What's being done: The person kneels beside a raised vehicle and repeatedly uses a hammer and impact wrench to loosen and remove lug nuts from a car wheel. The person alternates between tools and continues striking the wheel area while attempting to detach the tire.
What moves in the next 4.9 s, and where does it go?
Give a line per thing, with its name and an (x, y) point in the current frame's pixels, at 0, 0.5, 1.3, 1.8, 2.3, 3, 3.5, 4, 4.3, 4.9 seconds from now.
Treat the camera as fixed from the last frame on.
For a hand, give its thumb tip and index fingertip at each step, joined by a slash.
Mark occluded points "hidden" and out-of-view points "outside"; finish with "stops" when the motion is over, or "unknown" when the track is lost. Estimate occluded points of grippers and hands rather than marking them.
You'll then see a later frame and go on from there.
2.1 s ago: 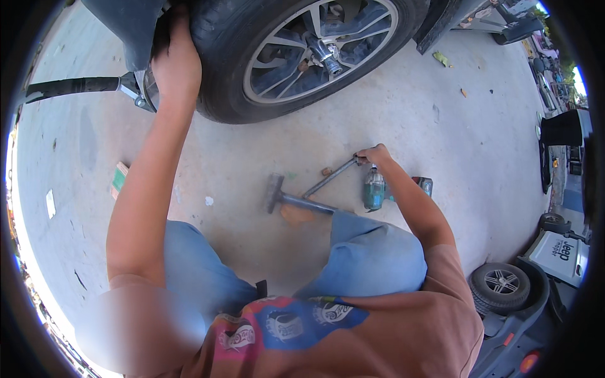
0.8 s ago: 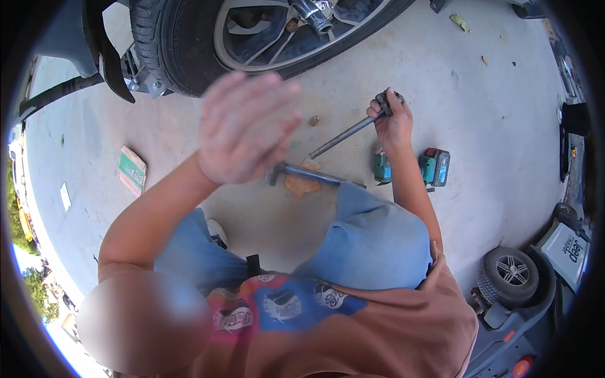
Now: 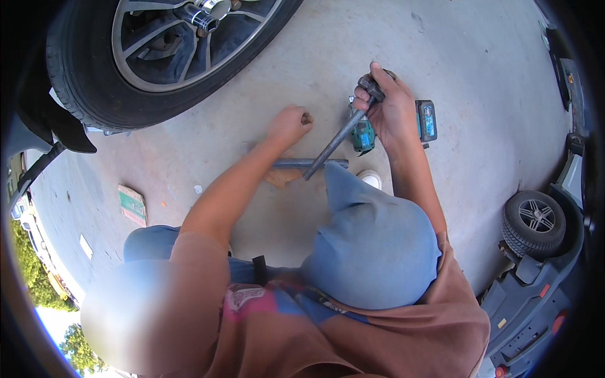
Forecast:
steel sliding T-handle wrench bar: (343, 133) (296, 119) (181, 89) (215, 60) (178, 64) (192, 68) (217, 63) (218, 50) stops
steel sledge hammer: (291, 163) (291, 163) (291, 163) (291, 163) (291, 163) (291, 163) (291, 163) (291, 163) (286, 161) (247, 134)
car wheel with alloy rim: (189, 28) (189, 28) (174, 11) (143, 13) (136, 18) (143, 25) (145, 19) (140, 54) (156, 30) (159, 24)
left hand: (309, 127)/(305, 116) (218, 125)/(207, 135) (151, 107)/(104, 110) (123, 97)/(79, 94) (126, 92)/(76, 88) (90, 52)/(66, 33) (123, 103)/(91, 78) (102, 87)/(76, 65) (88, 53)/(78, 31) (95, 49)/(94, 30)
right hand: (374, 64)/(372, 76) (320, 25)/(322, 44) outside/(252, 14) outside/(281, 2) outside outside/(272, 2) outside/(297, 1) (291, 62)/(300, 65) (281, 168)/(283, 155) (227, 119)/(243, 144)

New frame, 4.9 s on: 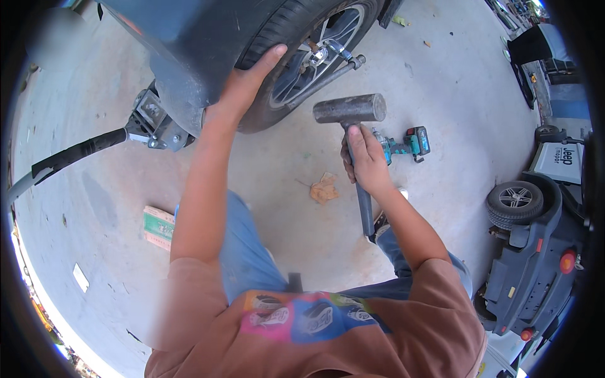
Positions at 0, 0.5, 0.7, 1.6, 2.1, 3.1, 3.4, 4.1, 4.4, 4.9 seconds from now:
steel sledge hammer: (354, 140) (353, 103) (320, 126) (354, 97) (347, 102) (338, 122) (359, 103) (339, 105) (430, 90) (424, 102)
car wheel with alloy rim: (312, 57) (306, 59) (307, 58) (299, 59) (300, 59) (305, 60) (308, 57) (315, 55) stops
left hand: (287, 49)/(247, 29) (281, 49)/(253, 39) (287, 50)/(260, 34) (301, 34)/(278, 24) (312, 29)/(291, 21) (271, 108)/(216, 88) (272, 109)/(217, 88) (214, 106)/(215, 95) (208, 106)/(217, 94) (206, 101)/(215, 86)
right hand: (349, 129)/(344, 148) (363, 88)/(357, 111) (326, 107)/(333, 117) (373, 71)/(368, 97) (366, 68)/(361, 97) (351, 96)/(353, 121) (374, 80)/(365, 100) (330, 89)/(338, 106) (402, 80)/(388, 94) (390, 92)/(383, 92)

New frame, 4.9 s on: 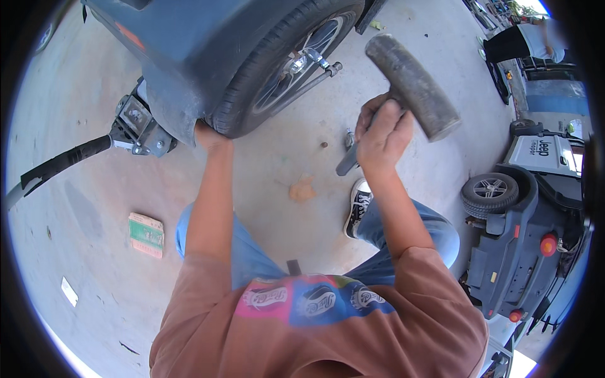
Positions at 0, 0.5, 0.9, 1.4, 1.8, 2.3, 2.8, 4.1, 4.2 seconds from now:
steel sledge hammer: (389, 111) (413, 101) (354, 99) (344, 114) (292, 119) (308, 124) (291, 121) (298, 183) (298, 183)
left hand: (187, 109)/(194, 93) (187, 109)/(194, 92) (187, 108)/(196, 92) (187, 105)/(194, 90) (186, 104)/(194, 93) (186, 101)/(191, 92) (188, 96)/(195, 92) (242, 109)/(180, 87) (240, 109)/(176, 87)
right hand: (361, 99)/(354, 98) (389, 93)/(371, 103) (344, 83)/(341, 105) (334, 97)/(335, 117) (286, 117)/(299, 123) (294, 121)/(307, 119) (289, 134)/(302, 127) (306, 120)/(296, 139) (306, 110)/(292, 130)

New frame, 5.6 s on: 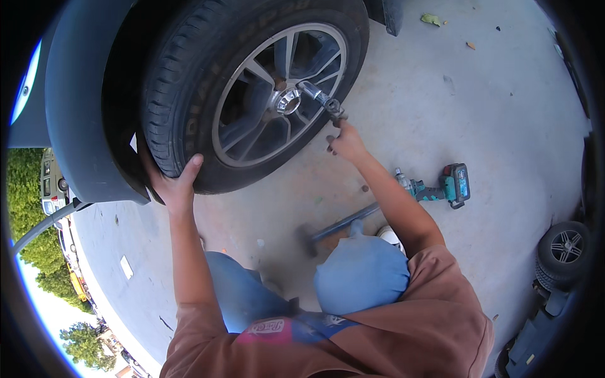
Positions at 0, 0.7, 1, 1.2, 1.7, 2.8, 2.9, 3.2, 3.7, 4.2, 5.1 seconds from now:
steel sliding T-handle wrench bar: (337, 123) (341, 120) (338, 68) (315, 134) (296, 81) (348, 75) (340, 71) (332, 120) (303, 142) (394, 71) (367, 153)
chrome deep socket: (313, 92) (313, 92) (313, 92) (313, 92) (313, 92) (313, 92) (313, 92) (313, 92) (313, 92) (369, 103) (413, 116)
car wheel with alloy rim: (269, 94) (268, 93) (267, 94) (270, 92) (268, 97) (267, 97) (268, 97) (268, 95) (269, 95) (268, 97) (260, 110)
left hand: (203, 153)/(143, 130) (204, 153)/(143, 129) (202, 157)/(142, 134) (205, 154)/(144, 130) (209, 153)/(148, 131) (206, 153)/(145, 131) (207, 153)/(146, 132) (206, 152)/(146, 128) (207, 150)/(146, 128) (205, 150)/(144, 128) (185, 154)/(136, 141)
right hand: (336, 133)/(337, 118) (344, 129)/(341, 117) (344, 64)/(335, 54) (298, 164)/(292, 154) (317, 110)/(312, 88) (360, 75)/(345, 68) (351, 70)/(338, 62) (322, 141)/(317, 127) (290, 179)/(267, 158) (385, 86)/(381, 66) (419, 118)/(412, 111)

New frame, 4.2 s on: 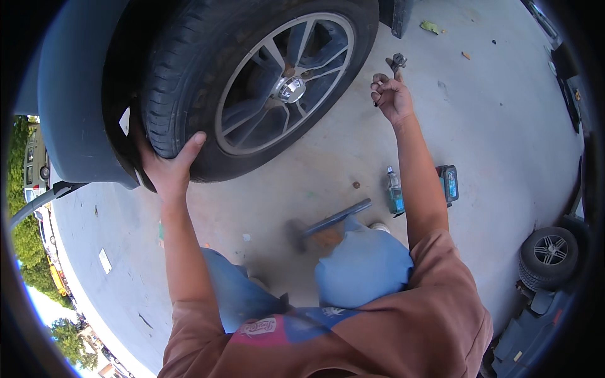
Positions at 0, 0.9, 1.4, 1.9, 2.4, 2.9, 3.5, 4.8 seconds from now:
steel sliding T-handle wrench bar: (396, 70) (360, 150) stops
chrome deep socket: (366, 100) (404, 117) (385, 153) (389, 172) (388, 181) (361, 162) (372, 161) (374, 157)
car wheel with alloy rim: (272, 83) (258, 98) (263, 100) (262, 105) (251, 114) (254, 118) (256, 123) (259, 120)
left hand: (202, 133)/(137, 107) (179, 137)/(126, 122) (190, 133)/(134, 115) (190, 124)/(139, 103) (190, 128)/(130, 107) (190, 126)/(135, 108) stops
right hand: (382, 85)/(379, 66) (410, 119)/(403, 112) (386, 157)/(380, 146) (390, 166)/(394, 164) (389, 179)/(398, 180) (363, 159)/(374, 161) (375, 165)/(381, 159) (380, 148)/(387, 152)

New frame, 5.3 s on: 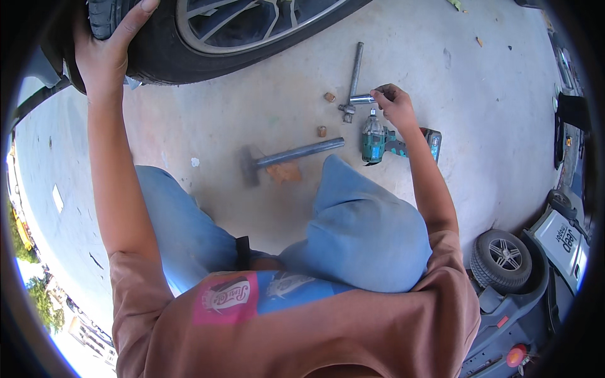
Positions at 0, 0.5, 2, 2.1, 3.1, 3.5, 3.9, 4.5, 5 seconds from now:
steel sliding T-handle wrench bar: (354, 82) (354, 82) (354, 82) (354, 82) (354, 82) (354, 82) (354, 82) (359, 81) (343, 67)
chrome deep socket: (364, 99) (358, 82) (348, 58) (353, 24) outside outside outside stops
car wheel with alloy rim: (238, 14) (241, 13) outside outside outside outside outside outside outside
left hand: (150, 1)/outside (156, 0)/outside outside outside (169, 12)/outside (166, 6)/outside (162, 0)/outside (167, 4)/outside outside
right hand: (372, 92)/(376, 95) (351, 62)/(355, 74) (361, 58)/(359, 62) (346, 35)/(352, 38) outside outside (386, 7)/(389, 15) (354, 97)/(348, 91) (377, 14)/(336, 36)

